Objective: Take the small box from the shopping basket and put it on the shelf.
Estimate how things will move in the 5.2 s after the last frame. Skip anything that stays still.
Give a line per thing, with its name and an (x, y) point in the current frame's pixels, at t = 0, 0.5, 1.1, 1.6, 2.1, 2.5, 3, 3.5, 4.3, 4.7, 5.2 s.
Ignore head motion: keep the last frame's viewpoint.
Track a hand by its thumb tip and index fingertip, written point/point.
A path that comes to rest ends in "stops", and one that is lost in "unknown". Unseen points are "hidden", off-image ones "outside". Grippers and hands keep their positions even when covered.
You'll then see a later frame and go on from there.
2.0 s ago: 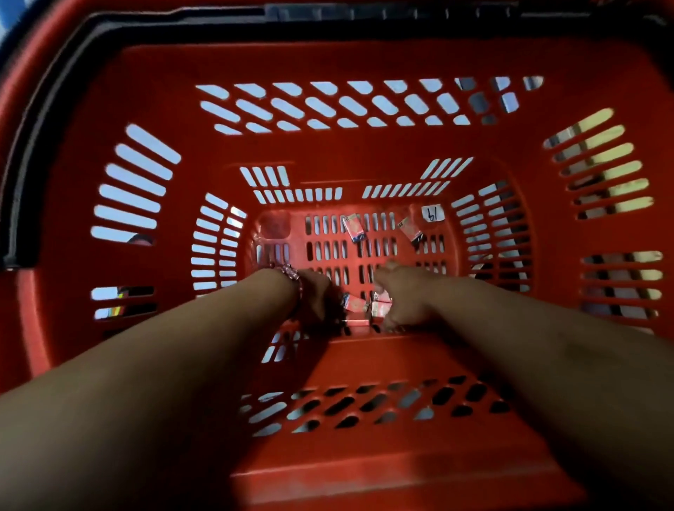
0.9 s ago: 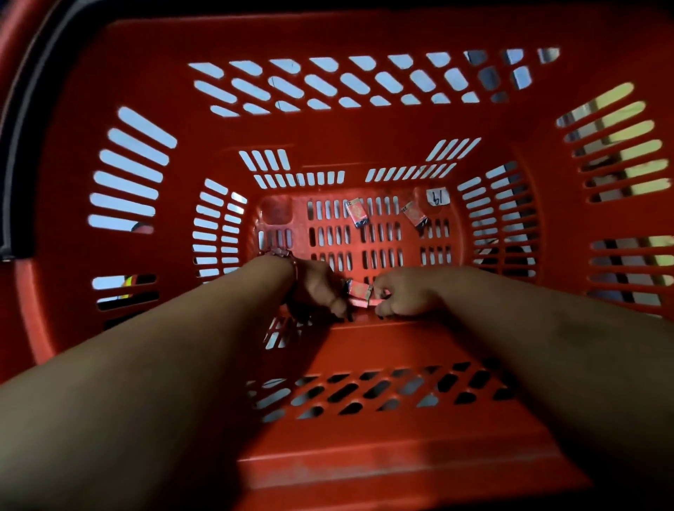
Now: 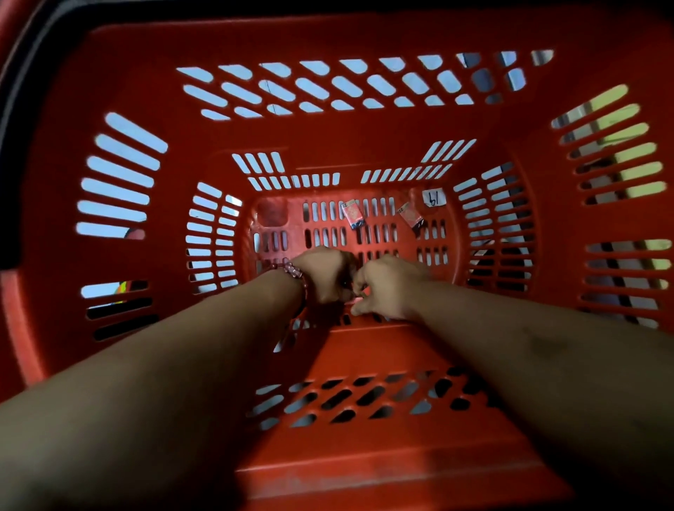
small red eraser box: (353, 214) (353, 214) (353, 214) (353, 214) (353, 214) (353, 214) (353, 214) (353, 214) (350, 220) (354, 213) (394, 168)
small red eraser box: (411, 216) (411, 216) (411, 216) (411, 216) (411, 216) (411, 216) (411, 216) (411, 216) (407, 219) (404, 212) outside
small red eraser box: (358, 299) (376, 292) (396, 284) (402, 286) (408, 289) (408, 289) (405, 292) hidden hidden hidden hidden
left hand: (351, 294)/(349, 277) (361, 297)/(355, 277) (347, 288)/(363, 258) (356, 277)/(357, 255) (357, 291)/(361, 280) (353, 287)/(363, 279) (362, 253)/(357, 255) (370, 231)/(354, 239) (364, 230)/(342, 209) (361, 226)/(349, 188) (447, 283)/(460, 152)
right hand: (349, 307)/(357, 295) (392, 277)/(407, 263) (404, 286)/(401, 272) (397, 275)/(387, 235) (399, 263)/(393, 217) (408, 256)/(396, 247) (388, 293)/(416, 279) (408, 216)/(425, 225) (400, 227)/(405, 203) (402, 227)/(394, 207) outside

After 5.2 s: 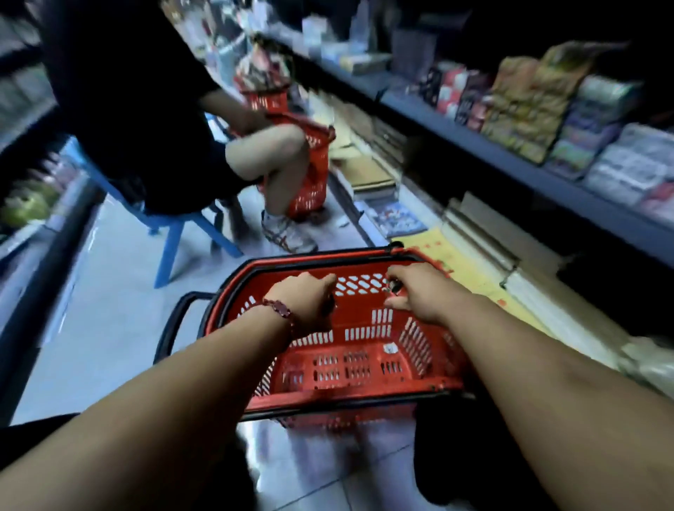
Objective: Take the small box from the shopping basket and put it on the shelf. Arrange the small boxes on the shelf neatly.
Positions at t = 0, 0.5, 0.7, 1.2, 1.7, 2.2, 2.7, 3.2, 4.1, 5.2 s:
small red eraser box: (329, 302) (427, 283) (499, 295) outside outside hidden hidden hidden hidden hidden
small red eraser box: (395, 286) (532, 289) (618, 298) outside hidden hidden hidden hidden hidden hidden
left hand: (331, 312)/(328, 289) (424, 300)/(424, 259) (484, 308)/(485, 273) outside outside outside outside outside outside outside
right hand: (385, 303)/(389, 285) (503, 308)/(512, 285) (581, 313)/(595, 290) outside outside outside outside unknown

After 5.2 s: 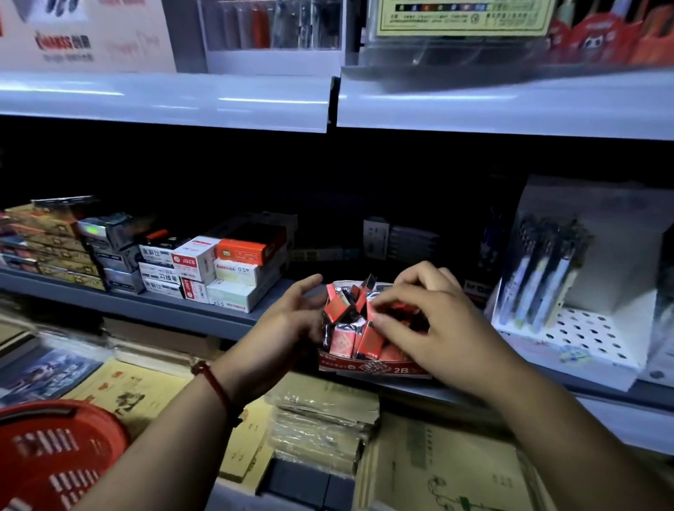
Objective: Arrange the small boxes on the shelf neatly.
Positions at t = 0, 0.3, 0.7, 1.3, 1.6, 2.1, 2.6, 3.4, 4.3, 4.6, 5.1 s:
small red eraser box: (371, 339) (368, 331) (413, 268) (407, 289) hidden hidden hidden hidden hidden hidden hidden
small red eraser box: hidden hidden hidden hidden hidden (312, 263) (343, 279) hidden hidden hidden hidden
small red eraser box: hidden hidden hidden hidden hidden hidden hidden (336, 287) (387, 274) (382, 283) hidden
small red eraser box: hidden hidden hidden hidden hidden (335, 308) (335, 308) (326, 309) (331, 270) (345, 279) (342, 279)
left hand: (320, 339)/(331, 279) (326, 349)/(326, 327) (331, 356)/(329, 336) (331, 334)/(323, 325) (329, 326)/(319, 325) (303, 273)/(301, 262) (324, 274)/(335, 269) (321, 292)/(319, 298) (320, 274)/(321, 258) (324, 295)/(336, 276) (321, 307)/(335, 292)
right hand: (374, 319)/(371, 306) (365, 326)/(372, 316) (425, 261)/(425, 263) (415, 279)/(402, 278) (421, 268)/(415, 258) (407, 269)/(397, 266) (393, 272)/(382, 274) (342, 282)/(341, 279) (393, 267)/(389, 265) (389, 275)/(381, 273) (365, 286)/(357, 288)

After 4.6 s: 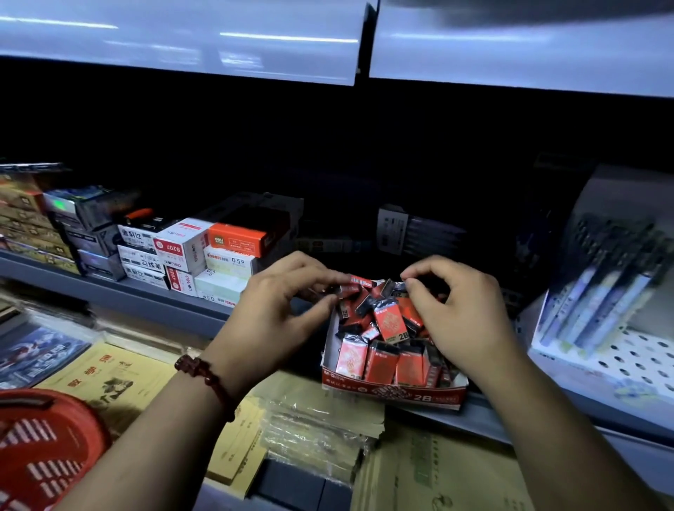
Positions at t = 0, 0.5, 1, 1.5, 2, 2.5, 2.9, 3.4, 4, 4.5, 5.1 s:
small red eraser box: (352, 356) (352, 356) (353, 358) (328, 293) (354, 278) (369, 277) (374, 285) hidden hidden hidden hidden
small red eraser box: (381, 363) (381, 363) (377, 368) (423, 274) (430, 283) (423, 291) hidden hidden hidden hidden hidden
small red eraser box: (391, 321) (391, 321) (391, 321) (391, 321) (391, 321) (391, 321) (391, 321) (383, 324) (432, 269) (416, 282) (418, 284)
small red eraser box: hidden hidden hidden hidden hidden hidden hidden (339, 304) (346, 278) (355, 279) (306, 304)
left hand: (332, 298)/(348, 276) (328, 313)/(345, 296) (356, 364)/(358, 333) (319, 307)/(321, 279) (345, 288)/(345, 270) (359, 282)/(365, 263) (341, 286)/(365, 278) (360, 322)/(366, 293) (332, 278)/(338, 263) (342, 291)/(345, 276) (298, 292)/(313, 278)
right hand: (410, 277)/(400, 275) (384, 292)/(374, 295) (372, 365)/(362, 352) (438, 260)/(443, 251) (440, 274)/(430, 268) (436, 277)/(416, 273) (427, 277)/(412, 271) (373, 339)/(375, 312) (435, 265)/(435, 279) (428, 273)/(415, 271) (437, 277)/(423, 272)

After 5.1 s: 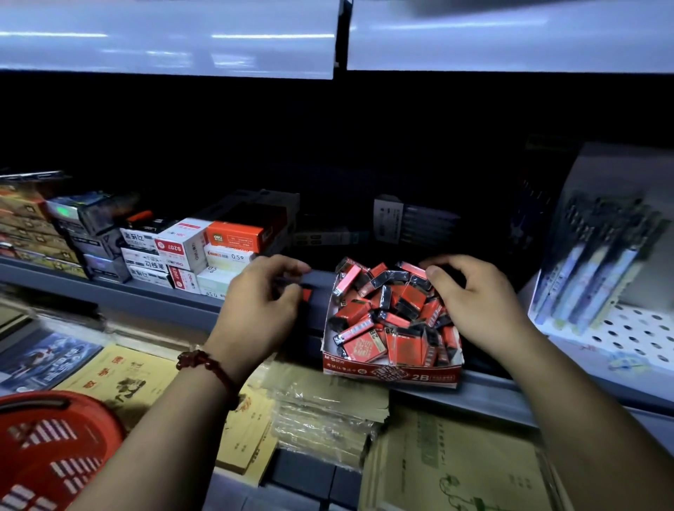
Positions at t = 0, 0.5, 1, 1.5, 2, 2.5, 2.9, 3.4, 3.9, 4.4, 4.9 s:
small red eraser box: (305, 295) (309, 296) (354, 270) (364, 269) (361, 266) (362, 270) (362, 270) hidden hidden hidden hidden
small red eraser box: (354, 330) (354, 330) (354, 330) (354, 330) (354, 330) (354, 330) (354, 330) (354, 330) (351, 316) (371, 256) (378, 276)
small red eraser box: (364, 347) (364, 347) (364, 347) (364, 347) (364, 347) (364, 347) (364, 347) (364, 349) (361, 341) (434, 265) (425, 275)
left hand: (297, 284)/(310, 270) (314, 303)/(308, 285) (347, 284)/(352, 257) (360, 292)/(358, 266) (357, 283)/(360, 255) (353, 286)/(353, 262) (343, 308)/(338, 273) (352, 346)/(344, 323) (340, 322)/(341, 319) (368, 261)/(364, 255) (388, 288)/(397, 268)
right hand: (432, 263)/(418, 259) (430, 261)/(416, 259) (427, 266)/(422, 263) (425, 266)/(419, 264) (431, 270)/(417, 266) (433, 267)/(419, 263) (400, 288)/(391, 287) (353, 356)/(360, 320) (361, 349)/(364, 319) (436, 265)/(442, 256) (436, 283)/(431, 270)

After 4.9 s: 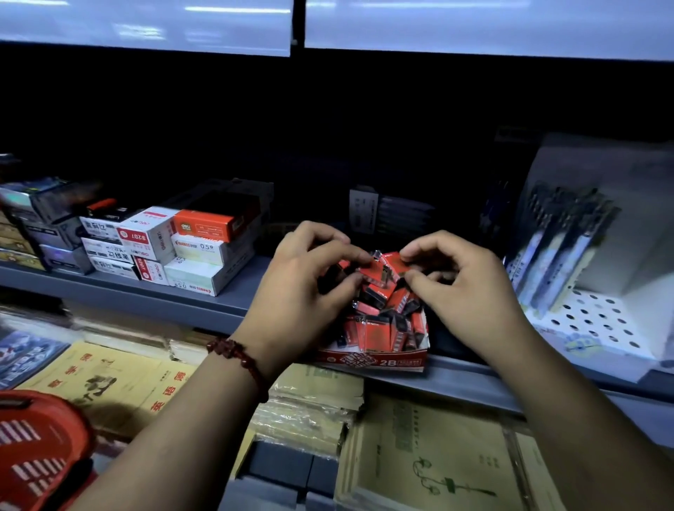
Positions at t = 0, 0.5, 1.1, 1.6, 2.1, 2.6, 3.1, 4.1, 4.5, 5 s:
small red eraser box: hidden hidden hidden (341, 338) (335, 319) (330, 319) (322, 334) hidden hidden hidden
small red eraser box: hidden hidden (324, 306) (319, 306) (322, 299) (324, 300) (326, 302) (325, 306) (324, 303) (323, 289)
left hand: (359, 276)/(367, 256) (345, 280)/(356, 251) (320, 316)/(315, 310) (323, 335)/(319, 296) (323, 312)/(318, 282) (315, 309)/(318, 300) (307, 311)/(319, 320) (312, 315)/(308, 309) (324, 311)/(323, 292) (325, 307)/(333, 292)
right hand: (406, 271)/(401, 258) (409, 278)/(400, 267) (337, 331)/(326, 324) (342, 331)/(313, 323) (338, 308)/(339, 307) (337, 304)/(351, 310) (331, 321)/(319, 321) (334, 306)/(330, 299) (332, 296)/(330, 292) (338, 289)/(334, 283)

